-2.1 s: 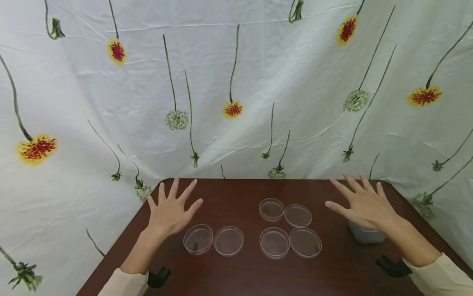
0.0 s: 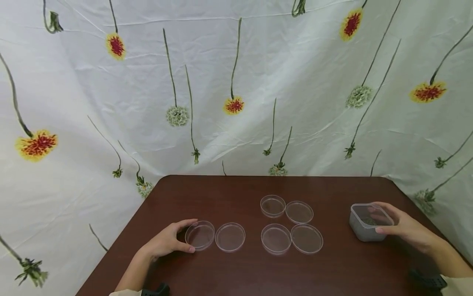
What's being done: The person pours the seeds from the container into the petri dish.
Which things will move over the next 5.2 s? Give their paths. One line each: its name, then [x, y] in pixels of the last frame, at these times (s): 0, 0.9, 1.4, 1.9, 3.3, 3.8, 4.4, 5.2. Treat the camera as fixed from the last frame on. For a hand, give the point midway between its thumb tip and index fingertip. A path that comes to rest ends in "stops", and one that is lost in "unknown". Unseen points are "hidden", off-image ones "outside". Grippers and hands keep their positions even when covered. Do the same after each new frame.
clear square plastic seed container: [370, 222] [325, 194] [296, 188] [268, 183] [215, 201] [210, 207] [208, 210] [205, 211]
right hand: [362, 214] [316, 186] [288, 180] [258, 177] [205, 198] [200, 206] [197, 209] [194, 211]

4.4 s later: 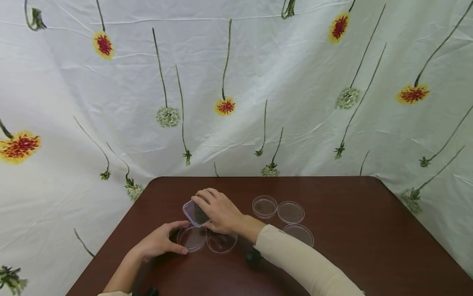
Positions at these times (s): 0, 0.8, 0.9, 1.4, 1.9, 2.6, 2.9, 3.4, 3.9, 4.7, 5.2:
clear square plastic seed container: [199, 211] [196, 213] [196, 213] [196, 213] [196, 213] [196, 213] [197, 211] [198, 207] [198, 204] [196, 208] [198, 201]
right hand: [188, 211] [185, 213] [186, 213] [186, 213] [186, 213] [186, 212] [187, 210] [187, 204] [188, 200] [188, 198] [191, 192]

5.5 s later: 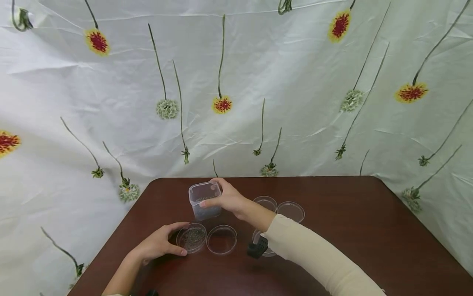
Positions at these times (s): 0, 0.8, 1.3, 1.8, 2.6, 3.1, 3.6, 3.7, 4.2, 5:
clear square plastic seed container: [205, 201] [229, 190] [243, 186] [261, 179] [293, 163] [311, 161] [326, 163] [329, 165] [340, 173] [347, 185]
left hand: [180, 235] [181, 235] [181, 235] [181, 232] [193, 223] stops
right hand: [196, 190] [218, 182] [231, 179] [250, 173] [278, 161] [295, 160] [311, 162] [313, 164] [327, 172] [335, 184]

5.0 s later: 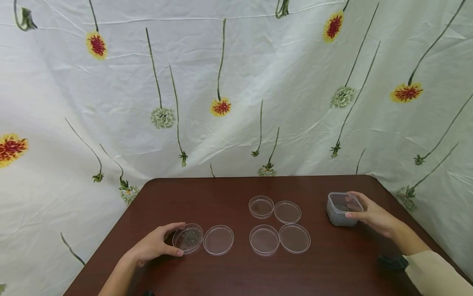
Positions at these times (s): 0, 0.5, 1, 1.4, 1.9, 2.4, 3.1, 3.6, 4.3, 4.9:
right hand: [336, 202] [336, 203] [336, 197] [334, 191] [328, 183] [306, 182] [268, 192] [240, 200] [220, 215] [221, 233]

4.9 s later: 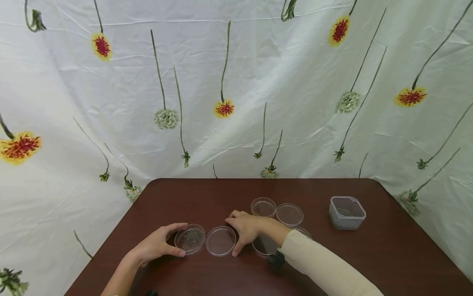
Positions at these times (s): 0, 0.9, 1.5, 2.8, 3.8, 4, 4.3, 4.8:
clear round petri dish lid: [221, 241] [218, 231] [212, 227] [192, 237] stops
left hand: [179, 237] [179, 238] [179, 239] [180, 237] [176, 235] [177, 235] [178, 233] [180, 220]
right hand: [219, 236] [213, 228] [203, 223] [188, 236] [188, 235] [188, 235] [191, 228] [199, 215]

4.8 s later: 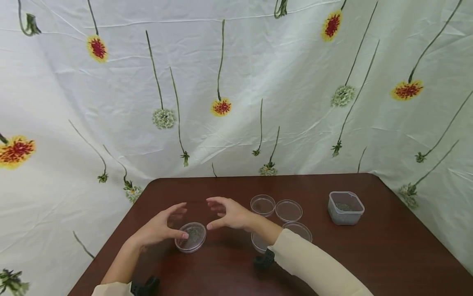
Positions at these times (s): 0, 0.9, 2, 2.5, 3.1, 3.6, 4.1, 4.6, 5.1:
clear square plastic seed container: [346, 208] [346, 208] [346, 208] [346, 208] [346, 208] [346, 208] [345, 208] [346, 207] [335, 204]
left hand: [179, 217] [202, 211] [240, 221] [250, 233] [252, 237] stops
right hand: [198, 212] [240, 191] [297, 182] [319, 185] [343, 188] [339, 201] [337, 200] [337, 197] [325, 194]

